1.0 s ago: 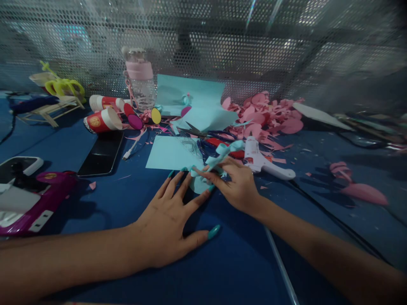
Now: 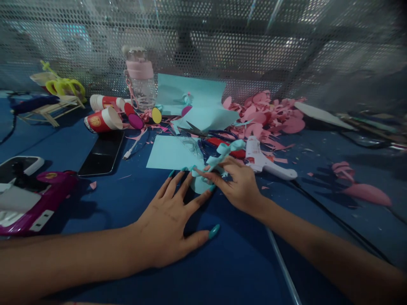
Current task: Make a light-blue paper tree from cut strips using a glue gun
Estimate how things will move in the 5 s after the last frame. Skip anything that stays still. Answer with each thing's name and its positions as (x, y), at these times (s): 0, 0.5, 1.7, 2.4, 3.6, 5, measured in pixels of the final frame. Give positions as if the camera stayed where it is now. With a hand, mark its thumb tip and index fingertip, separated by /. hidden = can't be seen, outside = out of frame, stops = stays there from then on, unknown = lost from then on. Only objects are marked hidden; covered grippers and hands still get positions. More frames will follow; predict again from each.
right hand: (203, 174)/(205, 173) (202, 174)/(205, 173) (200, 177)/(201, 174) (198, 177)/(204, 176) stops

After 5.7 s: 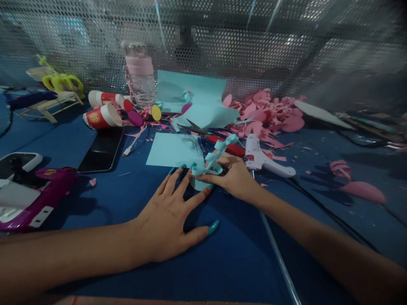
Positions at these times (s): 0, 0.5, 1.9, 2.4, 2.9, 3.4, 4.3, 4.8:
light-blue paper tree with round blue base: (210, 164) (205, 163) (208, 165) (228, 141) (216, 98) (225, 84) (226, 84) (219, 94)
left hand: (209, 231)/(211, 188) (210, 230)/(211, 188) (210, 232)/(212, 188) (192, 188)/(186, 150) (183, 117)/(194, 111) (173, 79)/(202, 85) (176, 85)/(203, 90) (180, 91)/(207, 99)
right hand: (197, 176)/(200, 173) (196, 177)/(202, 176) (202, 168)/(210, 169) (223, 146)/(223, 147) (218, 92)/(215, 99) (226, 76)/(223, 85) (226, 77)/(225, 87) (216, 91)/(215, 98)

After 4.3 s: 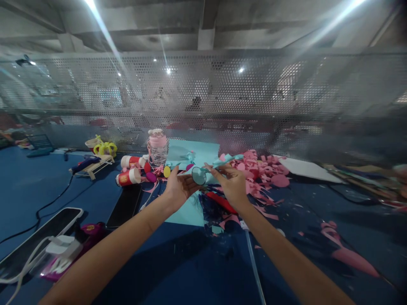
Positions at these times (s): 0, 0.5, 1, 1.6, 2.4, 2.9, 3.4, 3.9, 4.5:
light-blue paper tree with round blue base: (210, 169) (206, 173) (196, 182) (194, 186) (194, 187) (221, 161) (231, 159) (228, 162) (220, 164)
light-blue paper tree with pink tip and magenta underside: (191, 159) (191, 159) (191, 159) (191, 159) (191, 159) (188, 161) (182, 160) (185, 159) (188, 159)
left hand: (180, 166)/(197, 170) (182, 169)/(200, 174) (174, 169)/(195, 169) (173, 168)/(194, 165) (177, 173)/(196, 172) (188, 169)/(188, 160) (183, 169)/(186, 162) (183, 177)/(184, 173) (181, 180)/(178, 177)
right hand: (208, 169)/(209, 171) (204, 174)/(205, 175) (193, 183)/(195, 186) (190, 187)/(192, 192) (188, 190)/(191, 195) (216, 163)/(219, 167) (226, 160)/(224, 162) (224, 163)/(223, 163) (216, 168)/(215, 167)

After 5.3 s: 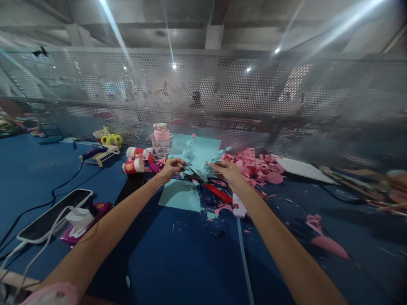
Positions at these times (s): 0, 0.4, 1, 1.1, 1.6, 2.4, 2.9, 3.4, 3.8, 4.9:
light-blue paper tree with round blue base: (214, 161) (210, 164) (225, 155) (217, 158) (196, 174) (192, 181) (191, 183) (194, 180) (196, 178) (215, 167)
light-blue paper tree with pink tip and magenta underside: (189, 153) (190, 147) (218, 141) (209, 145) (190, 155) (189, 158) (194, 159) (190, 158) (185, 154) (187, 175)
left hand: (184, 170)/(183, 164) (189, 164)/(186, 162) (188, 168)/(189, 160) (188, 165)/(190, 157) (190, 165)/(191, 157) (192, 168)/(193, 163) (193, 170)/(193, 165) (192, 168)/(193, 164) (191, 163)/(189, 157) (187, 185)/(187, 177)
right hand: (209, 164)/(208, 163) (209, 165)/(211, 165) (216, 159)/(220, 162) (212, 162)/(215, 164) (192, 175)/(195, 177) (190, 182)/(195, 187) (189, 184)/(199, 189) (191, 182)/(200, 187) (194, 180)/(198, 181) (211, 168)/(214, 171)

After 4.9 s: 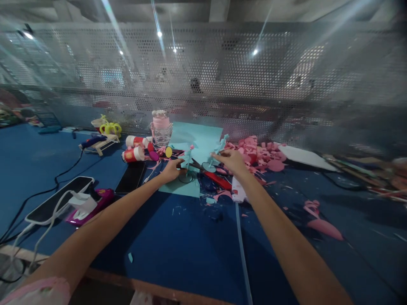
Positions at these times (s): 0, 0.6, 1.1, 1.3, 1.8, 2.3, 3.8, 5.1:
light-blue paper tree with round blue base: (216, 153) (216, 153) (207, 138) (205, 143) stops
light-blue paper tree with pink tip and magenta underside: (188, 163) (186, 160) (186, 161) (188, 161) (180, 181) stops
white hot glue gun: (239, 190) (239, 190) (239, 190) (239, 190) (235, 190) (233, 172) (200, 185) (212, 181)
left hand: (187, 173)/(187, 165) (186, 169)/(185, 162) (186, 168)/(182, 162) (188, 171)/(185, 164) (181, 186)/(178, 182) (180, 185)/(179, 179) (179, 185)/(181, 174) (181, 185)/(183, 173)
right hand: (211, 154)/(215, 158) (211, 154)/(220, 160) (203, 136)/(207, 138) (225, 166)/(224, 161) (248, 204)/(241, 191) (238, 178)/(240, 182) (201, 184)/(203, 200) (220, 182)/(214, 193)

